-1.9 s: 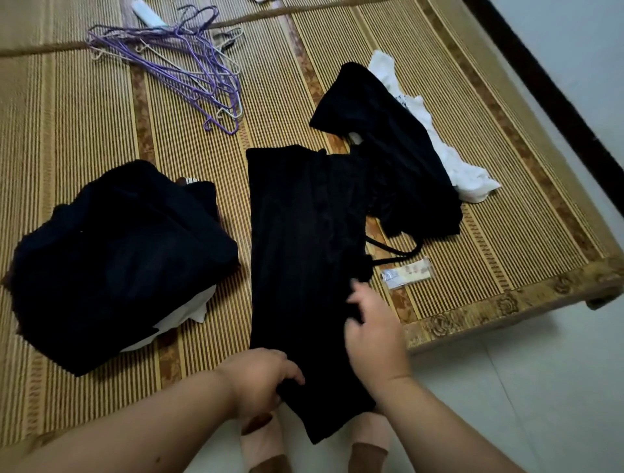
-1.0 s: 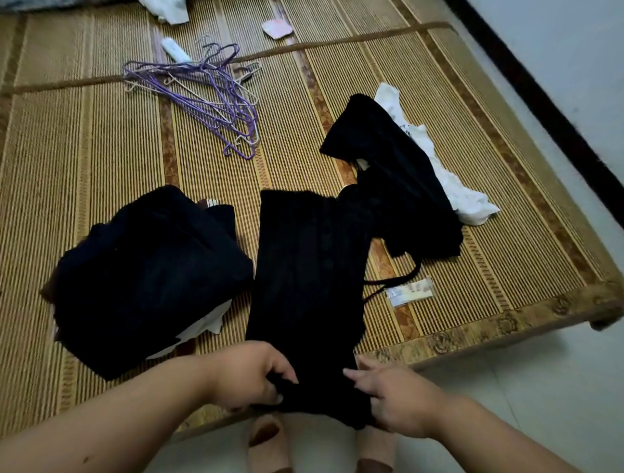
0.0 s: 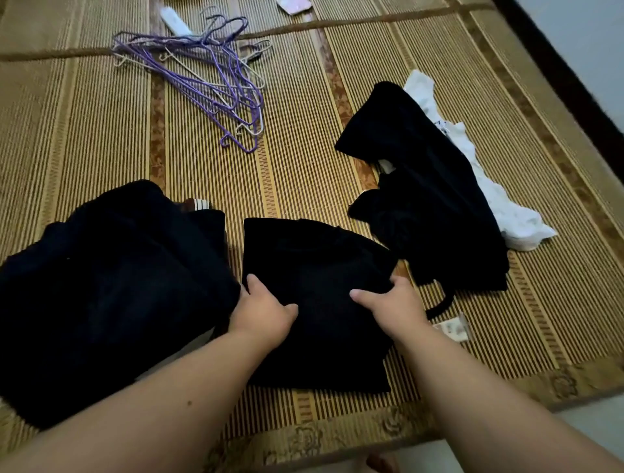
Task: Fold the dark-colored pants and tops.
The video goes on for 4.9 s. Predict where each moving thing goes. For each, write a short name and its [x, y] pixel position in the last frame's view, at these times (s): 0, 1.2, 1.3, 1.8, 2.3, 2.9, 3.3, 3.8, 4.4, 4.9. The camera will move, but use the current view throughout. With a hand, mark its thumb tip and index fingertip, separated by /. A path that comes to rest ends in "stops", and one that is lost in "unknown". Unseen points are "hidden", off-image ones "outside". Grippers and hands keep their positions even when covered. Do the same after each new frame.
black top: [320, 302] [87, 204] [88, 230] [93, 286] [65, 282] hidden hidden hidden hidden hidden
black top with drawstrings: [429, 190] [429, 190] [429, 190] [429, 190] [429, 190] [431, 175] [490, 171] outside hidden hidden
left hand: [294, 302]/[249, 271] [144, 313]/outside [130, 331]/outside [78, 340]/[60, 304] [204, 269]/[194, 209] [447, 258]/[451, 200] [475, 146]/[477, 153] unknown
right hand: [351, 290]/[382, 277] [33, 94]/outside outside [83, 288]/[55, 244] [271, 244]/[288, 194] [472, 253]/[476, 246] [573, 143]/[558, 166] unknown

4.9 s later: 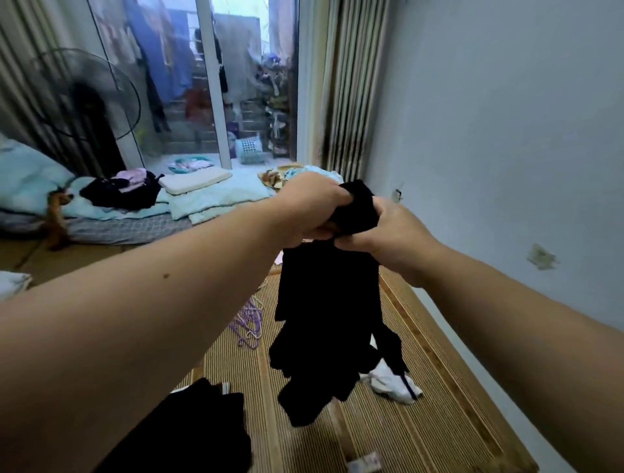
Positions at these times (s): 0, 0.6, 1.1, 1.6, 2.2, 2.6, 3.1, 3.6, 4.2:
black top with drawstrings: [327, 302] [336, 259] [337, 283] [300, 284] [272, 299] [324, 313] [399, 295] [372, 303] [345, 313]
left hand: [351, 194]/[354, 199] [253, 281]/[261, 285] [288, 171]/[292, 170] [270, 143]/[284, 144] [159, 219]/[161, 216] [225, 304]/[240, 295] [308, 281]/[304, 290] [263, 229]/[268, 239] [352, 205]/[354, 217]
right hand: [336, 242]/[339, 216] [374, 110]/[379, 101] [385, 229]/[396, 202] [327, 316]/[327, 332] [382, 230]/[383, 239] [345, 153]/[341, 155] [403, 195]/[403, 196] [424, 245]/[442, 236] [342, 222]/[334, 216]

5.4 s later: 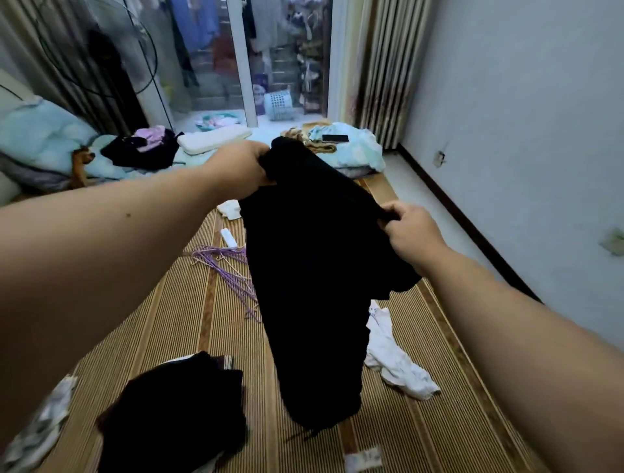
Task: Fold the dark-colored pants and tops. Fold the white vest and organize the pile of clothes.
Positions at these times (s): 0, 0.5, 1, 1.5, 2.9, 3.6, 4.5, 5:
black top with drawstrings: [312, 273] [341, 220] [314, 388] [308, 430] [303, 417] [314, 393] [315, 409] [248, 374]
left hand: [275, 179]/[273, 170] [287, 199]/[294, 195] [279, 423]/[281, 419] outside [284, 430]/[290, 428] [299, 392]/[266, 388] [290, 413]/[276, 415] [219, 363]/[219, 358]
right hand: [382, 225]/[368, 217] [401, 237]/[385, 227] [362, 435]/[346, 430] outside/[374, 468] [314, 470]/[311, 471] [325, 374]/[343, 344] [335, 383]/[344, 383] [282, 348]/[280, 344]

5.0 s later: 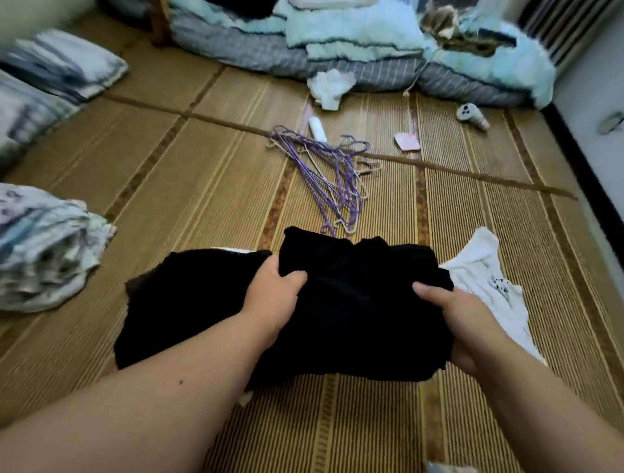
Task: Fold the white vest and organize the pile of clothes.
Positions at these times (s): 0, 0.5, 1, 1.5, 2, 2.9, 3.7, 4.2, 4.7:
black top with drawstrings: [361, 307] [135, 299] [193, 313] [238, 316] stops
white vest: [492, 288] [492, 288] [492, 288] [492, 288] [477, 308] [513, 331] [569, 293] outside outside
left hand: [304, 271]/[305, 264] [131, 264]/[135, 251] [185, 294]/[159, 253] [424, 316]/[425, 278] [512, 361]/[489, 344] outside unknown
right hand: [410, 287]/[401, 279] [233, 277]/[229, 278] [263, 294]/[281, 283] [453, 347]/[470, 335] [551, 375]/[540, 370] [593, 274]/[540, 280] unknown

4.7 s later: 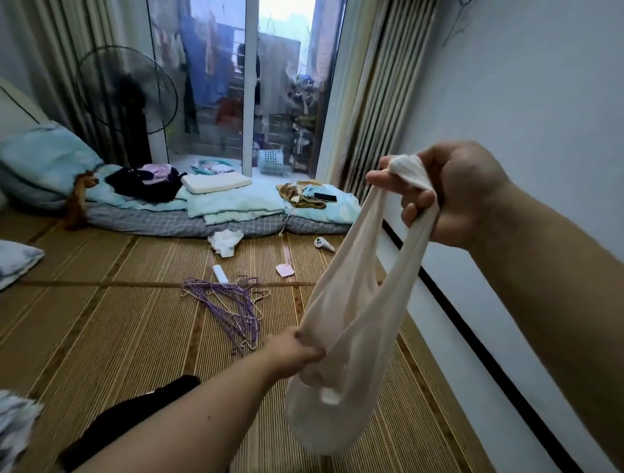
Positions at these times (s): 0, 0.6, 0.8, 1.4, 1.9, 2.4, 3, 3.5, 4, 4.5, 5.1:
white vest: [351, 341] [340, 371] [330, 368] [326, 356] [328, 351] [342, 313] [347, 353] [322, 432] [315, 431] [310, 428] [323, 411]
left hand: [323, 355]/[306, 342] [299, 276]/[305, 268] [282, 236]/[284, 208] [269, 228]/[284, 217] [255, 257]/[281, 235] [300, 218]/[300, 221] [306, 325]/[303, 326] [275, 433]/[277, 438] [298, 362]/[294, 352] [285, 424]/[272, 415] [276, 447]/[271, 418]
right hand: [413, 166]/[379, 166] [412, 263]/[409, 261] [444, 277]/[440, 280] [432, 277]/[418, 258] [427, 275]/[414, 248] [421, 236]/[415, 241] [393, 330]/[384, 334] [365, 440]/[359, 443] [365, 374]/[365, 369] [343, 415]/[337, 393] [297, 452]/[292, 434]

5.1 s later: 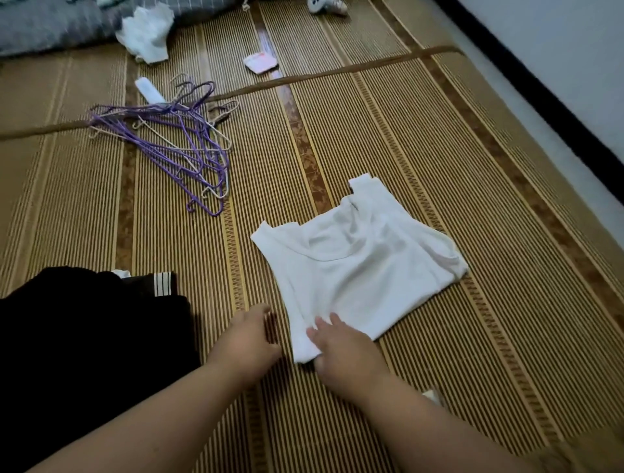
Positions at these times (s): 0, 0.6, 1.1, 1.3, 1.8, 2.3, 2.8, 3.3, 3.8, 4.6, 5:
black top with drawstrings: [83, 351] [83, 351] [83, 351] [83, 351] [83, 351] [83, 351] [83, 351] [83, 351] [83, 351] [45, 454] [39, 459]
white vest: [356, 273] [374, 287] [365, 308] [367, 303] [373, 300] [346, 278] outside outside [40, 380] [62, 363] [50, 363]
pile of folded dark clothes: [161, 317] [161, 317] [161, 317] [161, 317] [161, 317] [161, 317] [161, 317] [161, 317] [161, 317] [116, 456] [115, 456]
left hand: [279, 342]/[266, 299] [292, 326]/[287, 327] [311, 276]/[324, 266] [335, 253]/[318, 220] [328, 271]/[316, 274] [287, 236]/[291, 238] outside outside outside [3, 385]/[27, 383] outside/[24, 378]
right hand: [317, 345]/[305, 316] [401, 342]/[394, 350] [441, 302]/[424, 295] [442, 279]/[461, 268] [401, 294]/[423, 292] [395, 247]/[406, 225] outside outside [66, 320]/[79, 278] [64, 334]/[112, 317] [65, 332]/[105, 326]

